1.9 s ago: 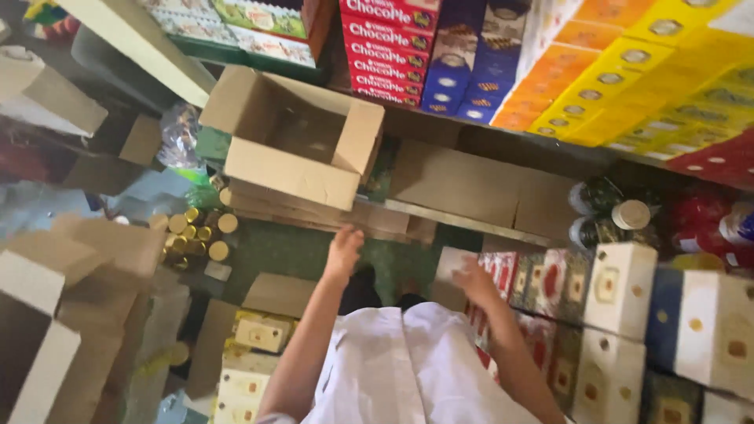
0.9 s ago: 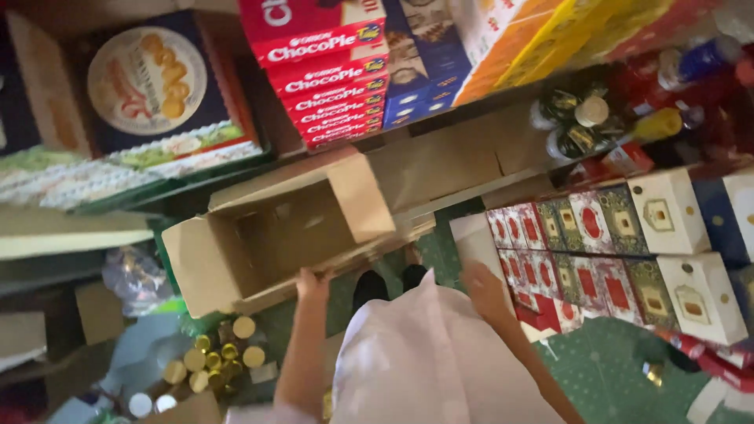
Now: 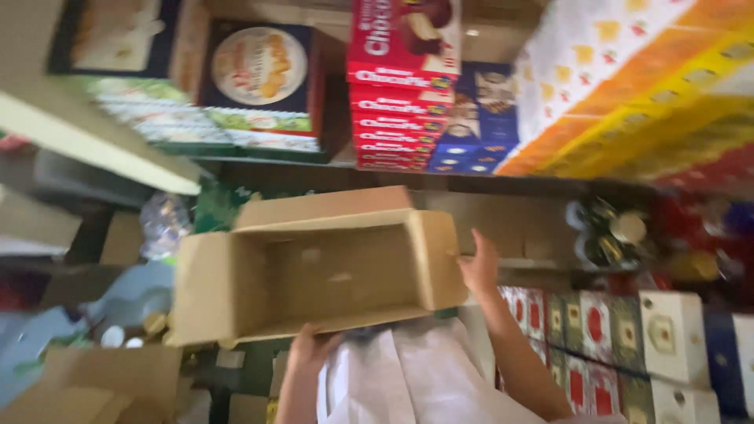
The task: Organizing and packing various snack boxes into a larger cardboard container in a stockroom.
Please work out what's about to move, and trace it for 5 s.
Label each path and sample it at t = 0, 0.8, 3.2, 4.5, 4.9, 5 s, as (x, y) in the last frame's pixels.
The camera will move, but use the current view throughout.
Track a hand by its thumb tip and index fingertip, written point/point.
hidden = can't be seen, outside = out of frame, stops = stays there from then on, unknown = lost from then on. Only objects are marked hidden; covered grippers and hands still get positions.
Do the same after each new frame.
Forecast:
open brown cardboard box: (320, 273) (346, 272) (434, 219) (461, 179) (456, 202) (457, 204)
left hand: (322, 323)/(323, 319) (331, 314)/(324, 315) (422, 164)/(421, 158) (413, 163)/(407, 164) (413, 209)/(413, 218) (416, 209)/(415, 217)
right hand: (458, 256)/(474, 229) (450, 275)/(446, 279) unknown

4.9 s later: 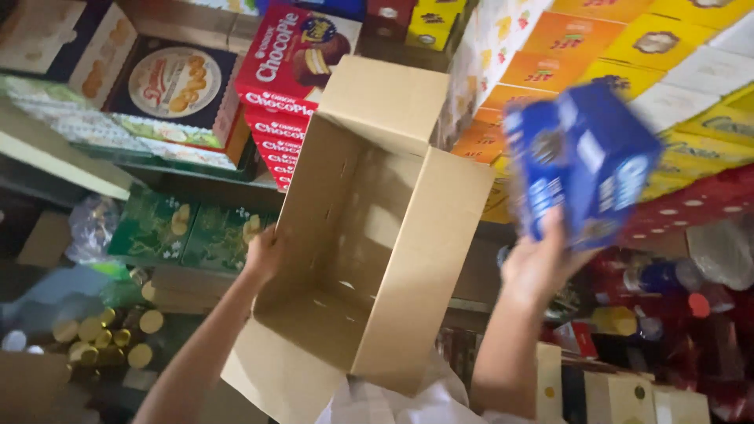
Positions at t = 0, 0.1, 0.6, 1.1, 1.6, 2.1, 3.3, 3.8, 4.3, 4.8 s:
open brown cardboard box: (353, 233) (356, 235) (341, 241) (339, 246) (371, 264) (379, 264) (394, 205) (390, 174) (386, 171) (374, 147)
pair of blue Oreo boxes: (580, 165) (550, 191) (405, 284) (415, 262) (475, 247) (479, 229) (485, 177) (515, 212) (375, 124) (366, 117)
left hand: (284, 233)/(286, 243) (288, 234)/(290, 242) (299, 253)/(305, 264) (293, 255)/(292, 263) (321, 269)/(318, 251) (317, 278)/(316, 248) (342, 212)/(334, 195) (343, 145)/(341, 144) (334, 146)/(334, 125) (323, 153)/(321, 125)
right hand: (549, 209)/(615, 204) (525, 230)/(584, 230) (400, 321)/(443, 317) (397, 289)/(443, 296) (456, 268)/(490, 278) (463, 255)/(498, 261) (472, 193)/(502, 202) (503, 228)/(548, 229) (382, 141)/(413, 114) (339, 137)/(375, 121)

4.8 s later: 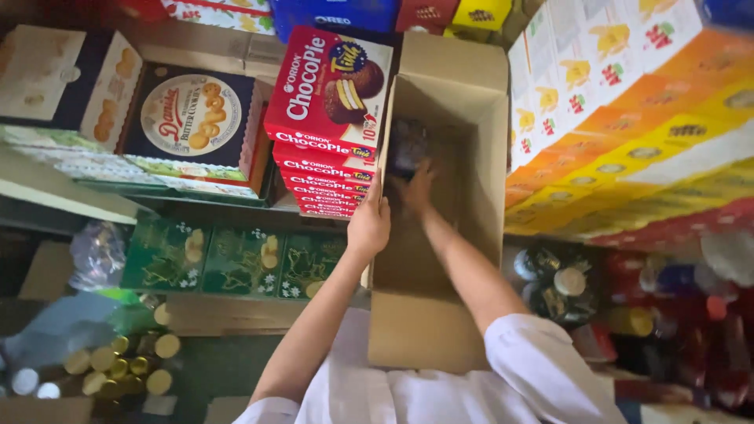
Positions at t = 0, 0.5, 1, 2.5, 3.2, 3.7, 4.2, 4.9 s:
blue Oreo box: hidden outside outside (478, 142) (441, 154) (444, 157) (447, 162) (447, 162)
left hand: (384, 202)/(379, 172) (396, 199)/(389, 170) (400, 196)/(394, 166) (394, 182)/(387, 159) (397, 181)/(390, 157) (396, 176)/(389, 155) (396, 175)/(385, 154) (395, 178)/(383, 157)
right hand: (386, 172)/(421, 153) (380, 186)/(414, 146) (406, 180)/(413, 151) (507, 183)/(524, 157) (434, 179)/(435, 166) (435, 144)/(441, 125) outside unknown

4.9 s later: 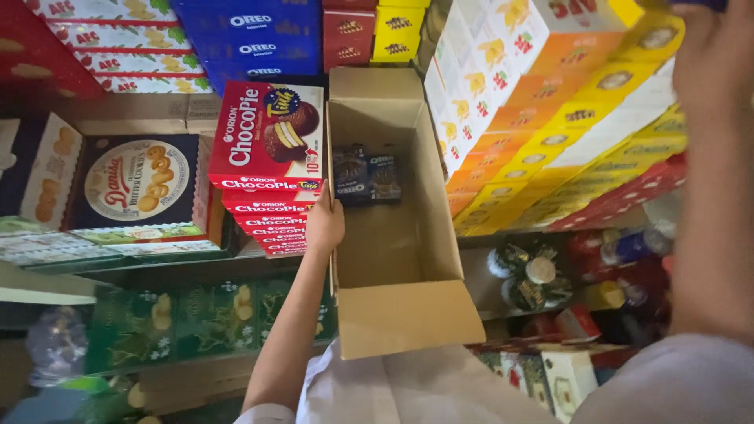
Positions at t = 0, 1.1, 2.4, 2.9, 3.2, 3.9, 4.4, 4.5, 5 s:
orange and white AFC cracker box: (556, 26) (556, 26) (563, 152) (383, 232) (370, 246) (365, 236) (365, 232) (365, 232) (382, 174)
left hand: (336, 198)/(324, 182) (341, 198)/(332, 178) (373, 287)/(382, 281) (391, 291)/(386, 292) (390, 303)/(385, 300) (390, 287)/(388, 284) stops

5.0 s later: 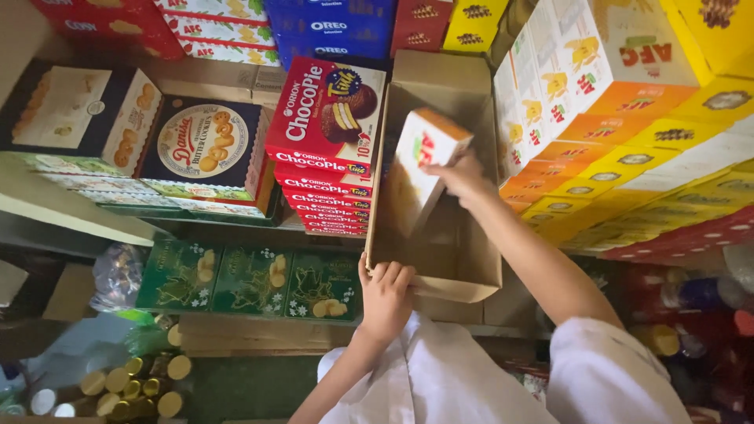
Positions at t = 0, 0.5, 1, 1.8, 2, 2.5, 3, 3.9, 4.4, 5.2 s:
orange and white AFC cracker box: (424, 167) (417, 90) (427, 139) (412, 256) (399, 272) (399, 271) (398, 272) (409, 257) (405, 271) (402, 275)
orange and white AFC cracker box: (630, 49) (630, 49) (630, 49) (630, 49) (648, 33) (659, 68) (451, 193) (412, 216) (407, 228) (402, 232)
orange and white AFC cracker box: (586, 115) (586, 115) (586, 115) (586, 115) (586, 115) (586, 115) (586, 115) (571, 101) (616, 120) (399, 198)
left hand: (413, 282)/(411, 278) (400, 287)/(410, 281) (398, 281)/(412, 267) (452, 278)/(437, 234) (433, 311)/(437, 245) (403, 278)/(425, 246) (410, 293)/(411, 259) (409, 280)/(435, 227) (404, 269)/(428, 240) (406, 293)/(425, 247)
right hand: (418, 166)/(438, 150) (423, 95)/(441, 77) (440, 155)/(451, 118) (582, 113)/(637, 79) (576, 107)/(645, 32) (628, 103)/(671, 68) (441, 214)/(453, 183) (529, 137)/(586, 82) (600, 149)/(630, 137) (388, 213)/(390, 185)

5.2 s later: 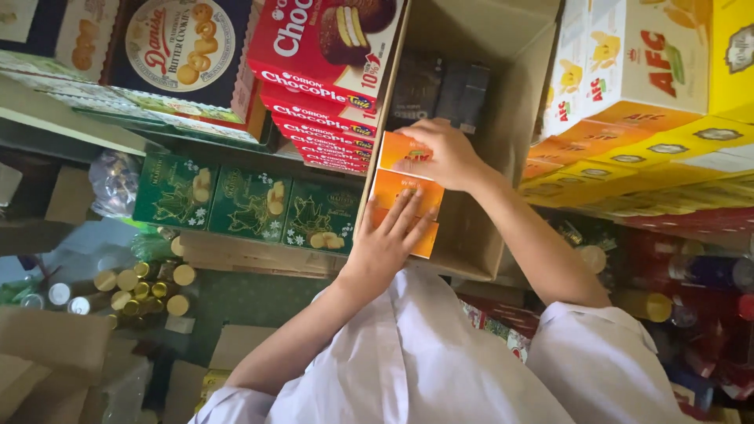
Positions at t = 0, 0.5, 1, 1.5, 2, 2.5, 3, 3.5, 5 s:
orange and white AFC cracker box: (409, 154) (423, 159) (420, 158) (425, 163) (424, 154) (426, 155) (421, 156) stops
orange and white AFC cracker box: (648, 59) (670, 46) (685, 101) (520, 72) (422, 109) (425, 120) stops
orange and white AFC cracker box: (591, 124) (591, 124) (591, 124) (591, 124) (591, 124) (591, 124) (684, 147) (582, 279) (460, 244)
left hand: (404, 258)/(433, 214) (407, 255)/(446, 195) (408, 257)/(443, 193) (414, 265)/(450, 197) (407, 249)/(451, 185) (423, 250)/(450, 188) (402, 234)/(445, 192) (406, 241)/(443, 196) (415, 270)/(458, 262)
right hand: (395, 169)/(401, 133) (553, 113)/(638, 60) (675, 172)/outside (517, 92)/(555, 11) (404, 130)/(408, 85) (546, 114)/(628, 42) (684, 187)/outside (611, 344)/(639, 278) (447, 263)/(460, 224)

